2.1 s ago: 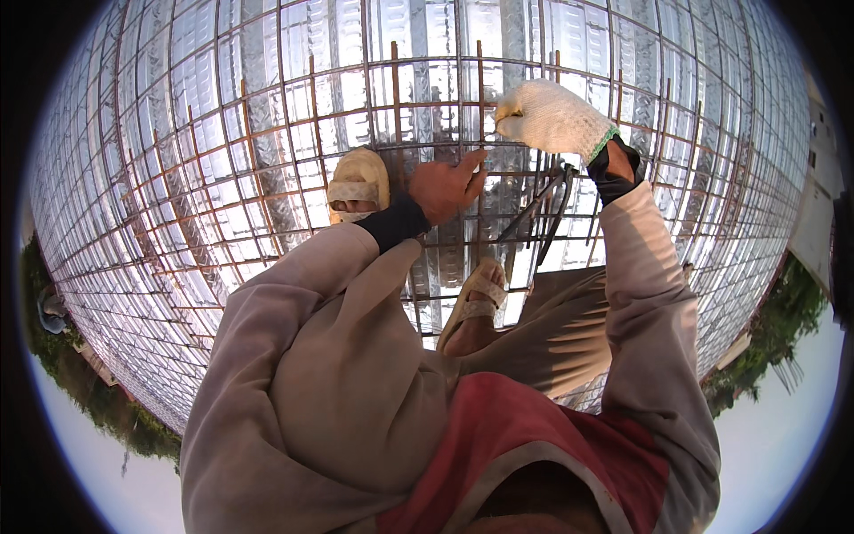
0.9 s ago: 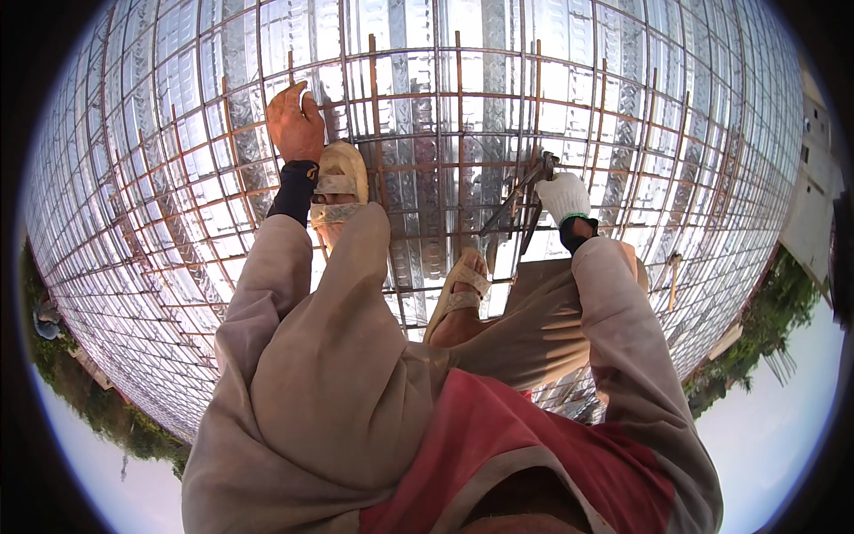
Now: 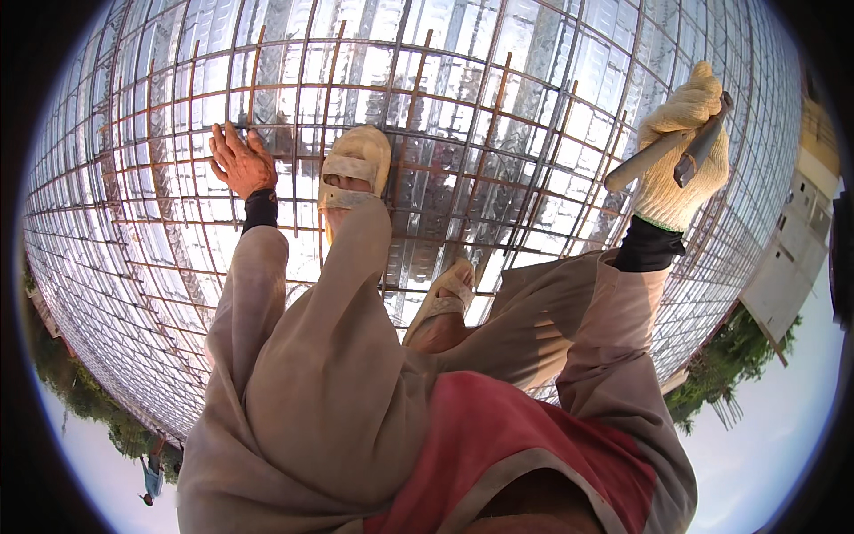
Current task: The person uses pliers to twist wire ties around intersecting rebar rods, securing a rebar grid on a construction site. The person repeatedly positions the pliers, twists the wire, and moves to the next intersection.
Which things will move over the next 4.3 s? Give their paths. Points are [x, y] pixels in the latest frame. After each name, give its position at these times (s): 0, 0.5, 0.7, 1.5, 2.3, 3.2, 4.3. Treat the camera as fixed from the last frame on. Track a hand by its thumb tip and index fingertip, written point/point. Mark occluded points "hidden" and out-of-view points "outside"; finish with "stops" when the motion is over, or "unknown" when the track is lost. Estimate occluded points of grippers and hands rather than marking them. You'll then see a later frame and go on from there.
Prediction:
metal pincer pliers: [687, 140] [549, 166] [537, 188] [524, 166] [507, 160] [522, 169] [528, 180]
left hand: [252, 131]/[230, 120] [287, 113]/[276, 95] [442, 103]/[449, 96] [503, 142]/[500, 140] [496, 130]/[496, 130] [257, 159]/[235, 140] [257, 161]/[238, 139]
right hand: [711, 124]/[697, 86] [562, 182]/[525, 157] [548, 226]/[546, 213] [552, 187]/[549, 159] [538, 181]/[541, 165] [553, 190]/[563, 177] [544, 201]/[558, 214]

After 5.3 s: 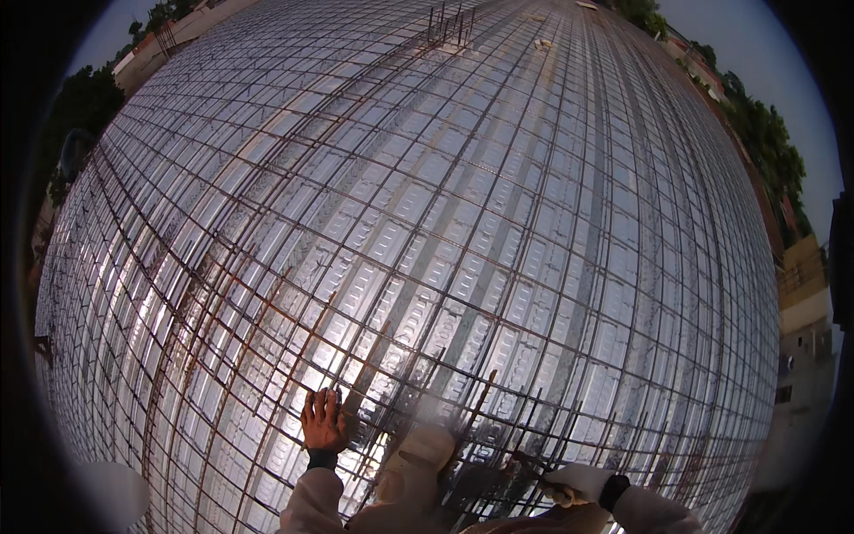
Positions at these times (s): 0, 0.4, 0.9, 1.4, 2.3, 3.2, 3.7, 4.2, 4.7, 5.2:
metal pincer pliers: [536, 470] [542, 436] [504, 448] [568, 442] [590, 443] stops
thin tie wire: hidden hidden [462, 418] [433, 419] [525, 429] [532, 398] [529, 412] [527, 416] [537, 406] [549, 399]
left hand: [340, 418]/[331, 393] [345, 411]/[337, 391] [464, 417]/[466, 428] [434, 392]/[433, 392] [522, 408]/[520, 407] [530, 381]/[527, 381] [534, 396]/[530, 396] [540, 399]/[540, 395] [530, 400]/[530, 401] [529, 408]/[542, 401]
right hand: [548, 484]/[547, 489] [537, 462]/[531, 468] [489, 470]/[491, 454] [554, 464]/[549, 451] [549, 452]/[542, 447] [535, 413]/[527, 418] [528, 422]/[521, 425] [523, 426]/[515, 424] [542, 415]/[533, 419] [562, 395]/[560, 407]

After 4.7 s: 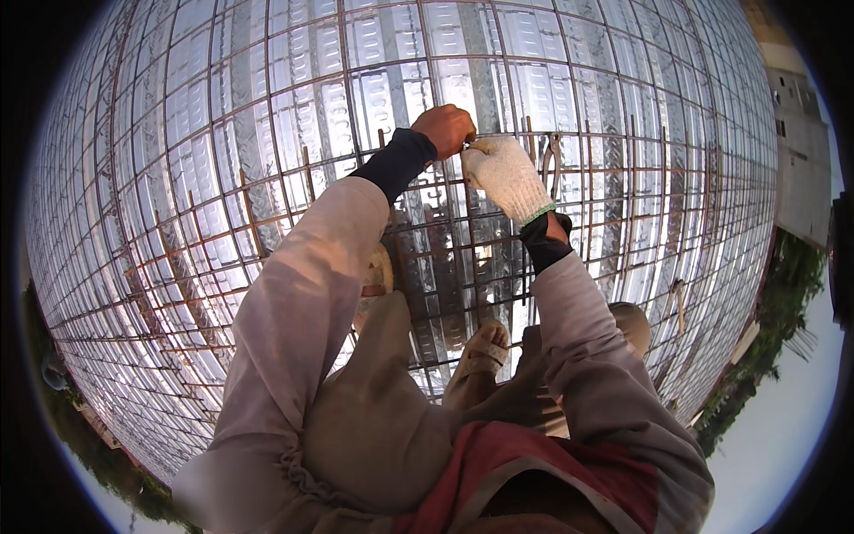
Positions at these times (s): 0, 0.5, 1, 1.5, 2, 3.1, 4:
metal pincer pliers: [551, 171] [551, 171] [550, 175] [549, 178] [554, 150] [500, 138] [499, 150]
thin tie wire: [468, 143] [473, 129] [483, 108] hidden hidden hidden hidden
left hand: [460, 139]/[463, 139] [458, 151]/[471, 134] [473, 139]/[472, 137] [397, 127]/[393, 117] [267, 260]/[242, 254] [272, 266]/[249, 252] unknown
right hand: [472, 154]/[467, 163] [481, 117]/[490, 134] [497, 89]/[496, 102] [554, 173]/[572, 165] [559, 174]/[566, 167] [528, 146]/[537, 131] [530, 180]/[542, 145]

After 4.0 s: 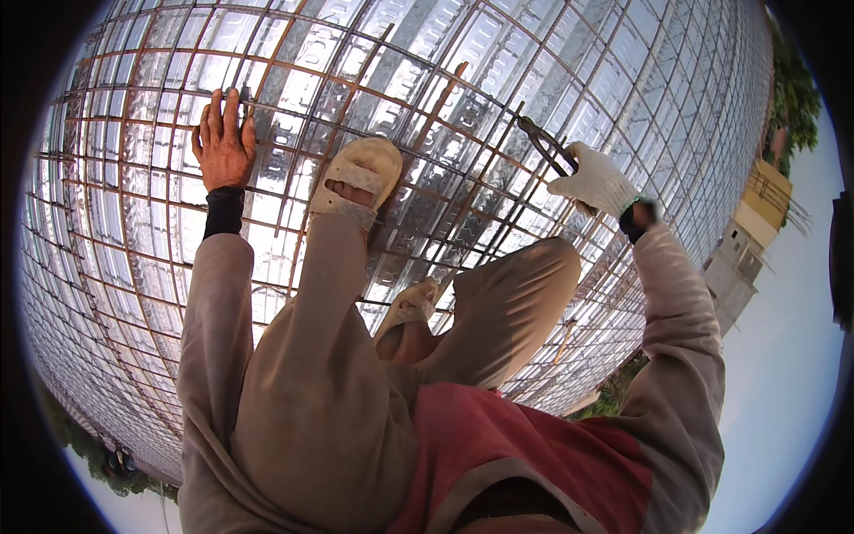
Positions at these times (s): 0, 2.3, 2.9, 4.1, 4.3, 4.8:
right hand: [556, 186]/[571, 166] [582, 166]/[588, 175] [580, 138]/[588, 172] [582, 156]/[593, 171] [567, 176]/[576, 183] [568, 166]/[551, 185]

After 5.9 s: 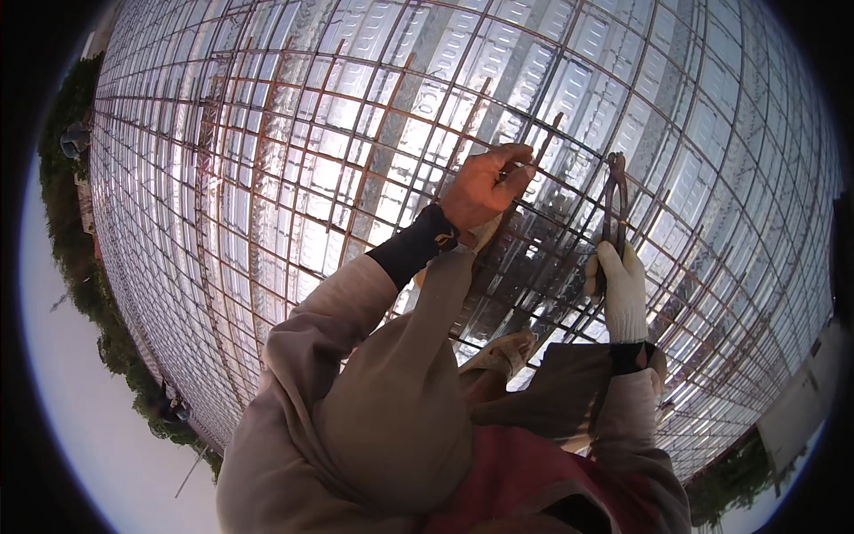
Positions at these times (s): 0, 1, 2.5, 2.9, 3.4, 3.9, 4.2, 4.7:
metal pincer pliers: [615, 216] [604, 210] [661, 230] stops
thin tie wire: [536, 166] [444, 81] [596, 262] [587, 250] [586, 237] [571, 207] [567, 190] [538, 216]
left hand: [526, 176]/[521, 157] [436, 66]/[428, 63] [572, 267]/[578, 266] [569, 271]/[572, 273] [565, 224]/[573, 218] [550, 197]/[550, 183] [545, 185]/[541, 175] [506, 200]/[513, 195]
right hand: [607, 242]/[598, 253] [598, 258]/[601, 228] [639, 215]/[617, 204] [619, 225]/[600, 210] [614, 224]/[598, 218] [592, 224]/[582, 218] [586, 220]/[580, 204] [558, 244]/[555, 232]

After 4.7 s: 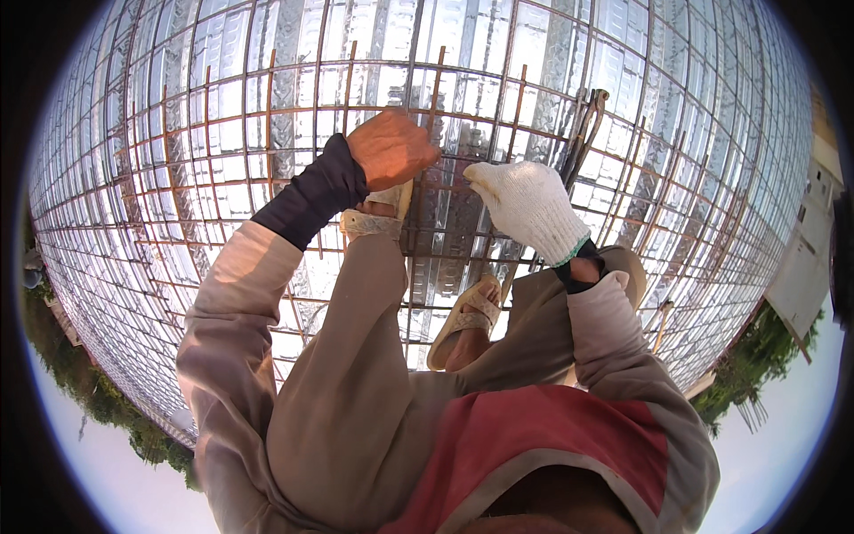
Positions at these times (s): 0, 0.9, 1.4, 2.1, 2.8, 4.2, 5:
thin tie wire: [454, 159] [432, 162] [433, 156] [430, 166] [437, 163] [453, 156] [439, 139]
left hand: [415, 155]/[422, 147] [411, 131]/[417, 124] [420, 133]/[425, 123] [406, 152]/[433, 145] [424, 150]/[432, 146] [446, 155]/[447, 148] [415, 175]/[432, 168]
right hand: [483, 182]/[477, 170] [452, 178]/[440, 180] [446, 171]/[434, 178] [439, 182]/[426, 193] [445, 176]/[431, 179] [428, 168]/[432, 174] [447, 130]/[450, 134]

